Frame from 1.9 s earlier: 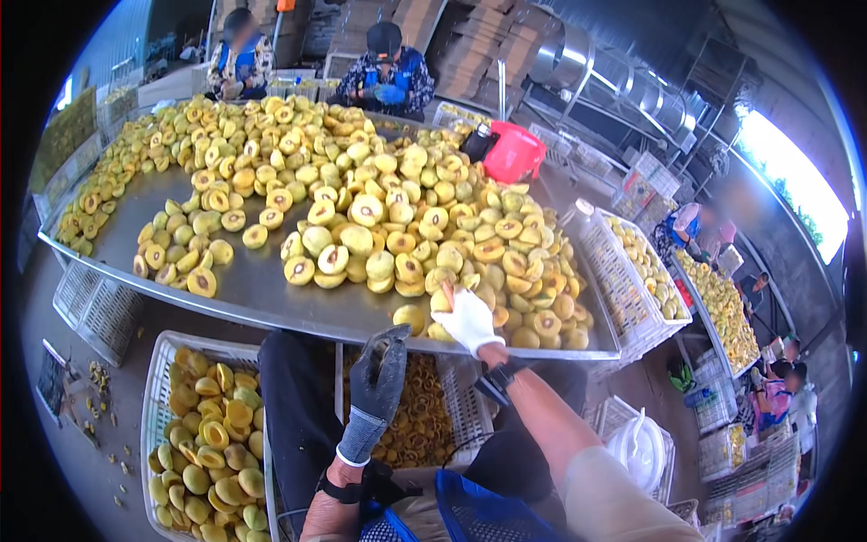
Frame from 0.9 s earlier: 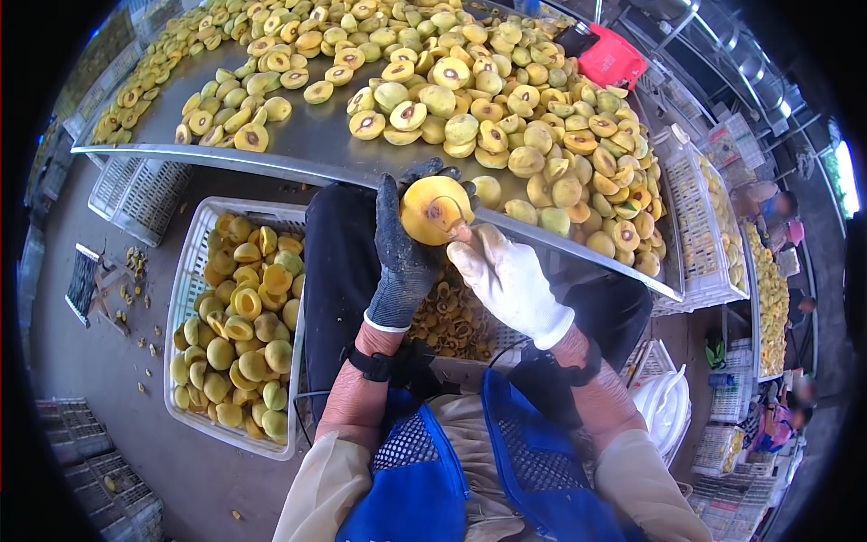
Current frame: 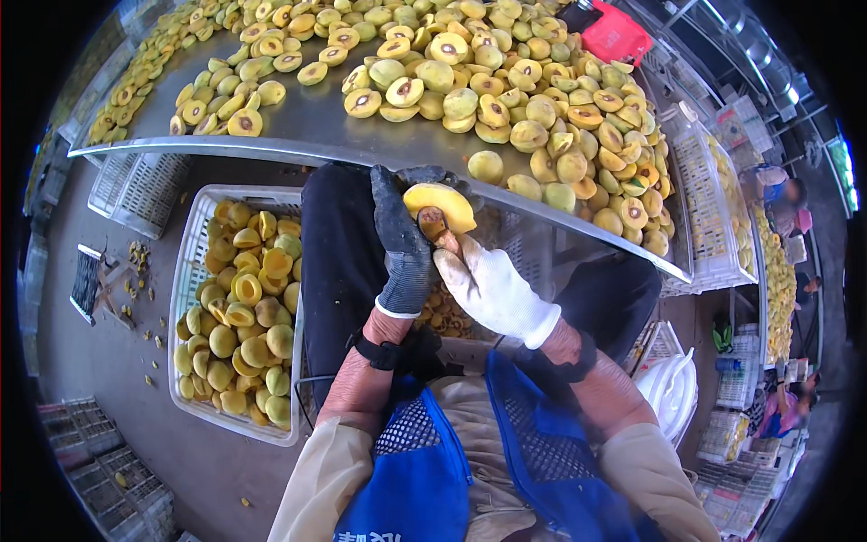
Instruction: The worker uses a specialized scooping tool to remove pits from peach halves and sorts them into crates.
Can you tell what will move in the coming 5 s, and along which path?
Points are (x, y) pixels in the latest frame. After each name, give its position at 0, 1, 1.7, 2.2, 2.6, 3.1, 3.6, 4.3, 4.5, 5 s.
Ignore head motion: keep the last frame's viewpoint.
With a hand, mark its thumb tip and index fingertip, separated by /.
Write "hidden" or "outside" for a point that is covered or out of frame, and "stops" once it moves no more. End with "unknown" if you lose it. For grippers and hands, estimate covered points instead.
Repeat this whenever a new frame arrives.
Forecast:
wooden-handled pitting tool: (444, 237) (472, 247) (488, 278) (464, 278) (460, 284) (481, 231) (498, 200) (489, 223) (501, 231) (504, 243)
yellow peach half: (439, 209) (425, 195) (365, 182) hidden hidden hidden hidden hidden hidden hidden
yellow peach half: (362, 103) (362, 103) (362, 103) (362, 103) (357, 109) (404, 115) (484, 172) (512, 199) (495, 208) (512, 218)
left hand: (399, 192)/(401, 172) (429, 190)/(391, 161) (310, 154)/(337, 140) (281, 119)/(277, 115) (359, 116)/(340, 109) (392, 123)/(382, 95) (468, 197)/(459, 160) (476, 184)/(470, 178) (452, 190)/(446, 177) (452, 185)/(463, 179)
right hand: (447, 261)/(452, 249) (482, 263)/(476, 302) (489, 287)/(507, 287) (461, 296)/(469, 289) (471, 296)/(484, 292) (490, 252)/(490, 256) (503, 222)/(498, 221) (495, 236)/(491, 240) (508, 245)/(497, 262) (514, 250)/(496, 280)

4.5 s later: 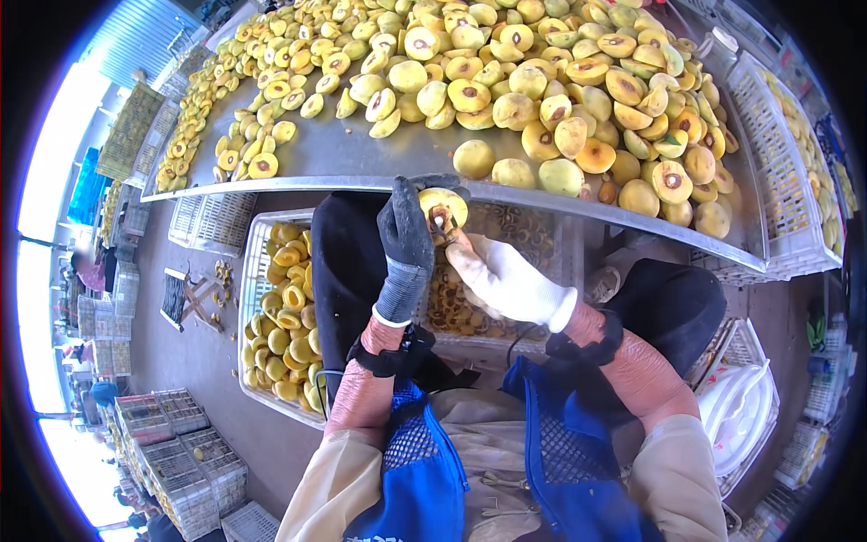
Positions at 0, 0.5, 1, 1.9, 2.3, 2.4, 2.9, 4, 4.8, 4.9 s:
wooden-handled pitting tool: (454, 236) (449, 250) (447, 271) (460, 247) (470, 241) (465, 249) (454, 239) (475, 211) (461, 229) (456, 231)
yellow peach half: (442, 211) (434, 224) (439, 239) (271, 209) hidden hidden hidden hidden hidden hidden
yellow peach half: (381, 104) (381, 104) (381, 104) (381, 104) (381, 104) (381, 104) (400, 117) (461, 193) (451, 213) (445, 217)
left hand: (412, 198)/(414, 184) (385, 199)/(415, 185) (409, 223)/(404, 202) (243, 206)/(259, 190) (354, 116)/(351, 112) (376, 109)/(369, 106) (411, 127)/(392, 109) (472, 185)/(456, 167) (463, 217)/(429, 169) (458, 210)/(430, 174)
right hand: (454, 251)/(462, 268) (452, 259)/(451, 291) (454, 280)/(456, 325) (471, 244)/(461, 286) (474, 241)/(464, 272) (473, 262)/(479, 265) (459, 258)/(471, 246) (468, 227)/(478, 235) (471, 234)/(464, 281) (471, 234)/(464, 283)

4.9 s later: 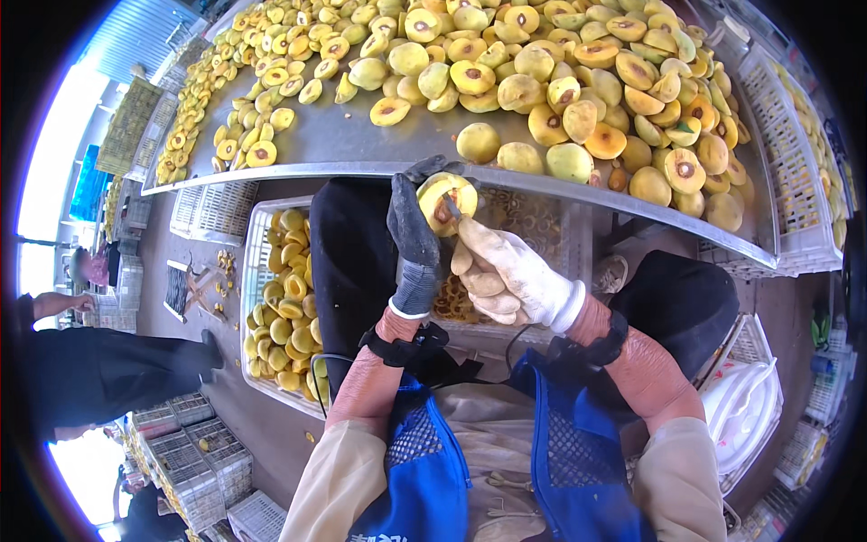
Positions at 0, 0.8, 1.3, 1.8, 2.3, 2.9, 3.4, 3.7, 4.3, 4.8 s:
wooden-handled pitting tool: (459, 218) (452, 264) (487, 233) (464, 256) (427, 242) (442, 213) (456, 186) (484, 186) (462, 211) (460, 231)
yellow peach half: (447, 203) (452, 235) (268, 197) hidden hidden hidden hidden hidden hidden hidden
yellow peach half: (390, 111) (390, 111) (390, 111) (397, 116) (402, 120) (421, 196) (431, 168) (402, 187) (430, 206) (443, 235)
left hand: (461, 196)/(431, 158) (443, 216)/(415, 175) (247, 187)/(249, 176) (411, 107)/(401, 105) (421, 110)/(418, 102) (483, 155)/(468, 127) (406, 173)/(422, 148) (376, 172)/(401, 150) (403, 169)/(439, 155) (435, 184)/(448, 162)
right hand: (475, 221)/(467, 273) (465, 263)/(471, 316) (495, 228)/(479, 267) (480, 258)/(473, 300) (436, 244)/(445, 278) (501, 158)/(491, 171) (464, 180)/(458, 202) (470, 212)/(477, 221) (457, 230)/(477, 231) (467, 243)/(469, 283)

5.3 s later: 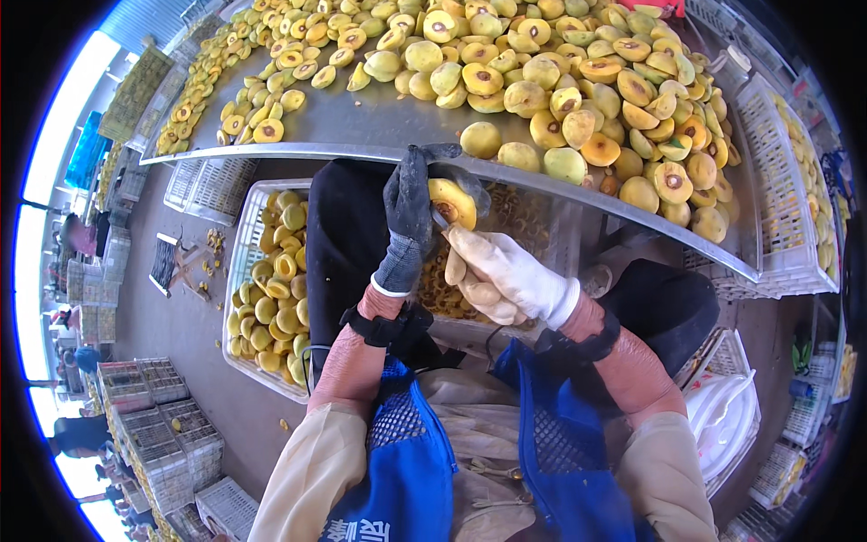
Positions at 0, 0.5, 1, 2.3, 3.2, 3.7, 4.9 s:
wooden-handled pitting tool: (448, 229) (453, 219) (469, 199) (475, 202) (459, 215) (456, 237) (440, 257)
yellow peach half: (451, 205) (270, 182) hidden hidden hidden hidden hidden
yellow peach half: (446, 77) (446, 77) (450, 65) (501, 175) (463, 200) (467, 213) (466, 229)
left hand: (427, 178)/(428, 154) (243, 164)/(240, 153) (457, 88)/(440, 64) (482, 185)/(472, 155) (450, 188)/(437, 161) (424, 180)/(429, 166) (403, 179)/(439, 188)
right hand: (462, 233)/(464, 283) (464, 223)/(449, 267) (481, 205)/(459, 250) (473, 218)/(476, 222) (473, 222)/(463, 272) (470, 241)/(458, 291) (454, 258)/(450, 311)

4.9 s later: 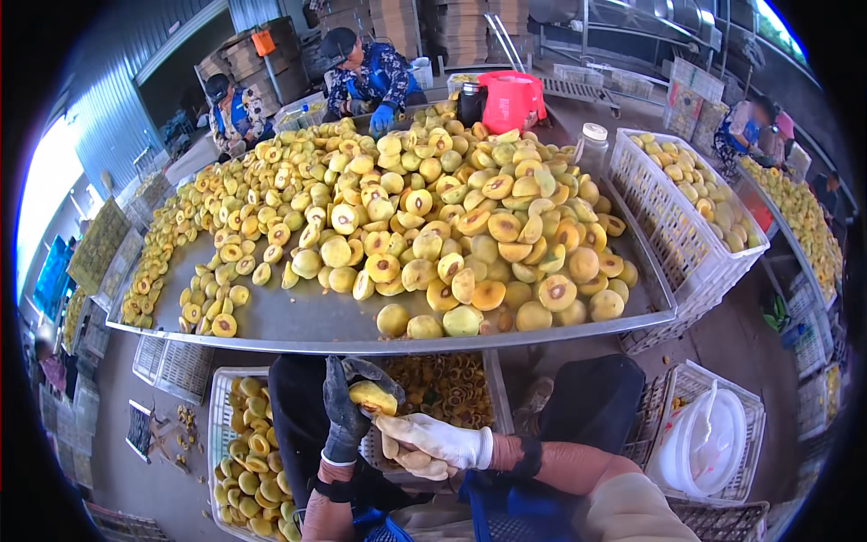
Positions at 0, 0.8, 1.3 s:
yellow peach half: (373, 398) (372, 405) (344, 365)
left hand: (337, 364)/(367, 364) (317, 371)/(366, 385) (307, 356)/(328, 332)
right hand: (384, 416)/(395, 454) (389, 422)/(409, 466) (391, 409)/(398, 451)

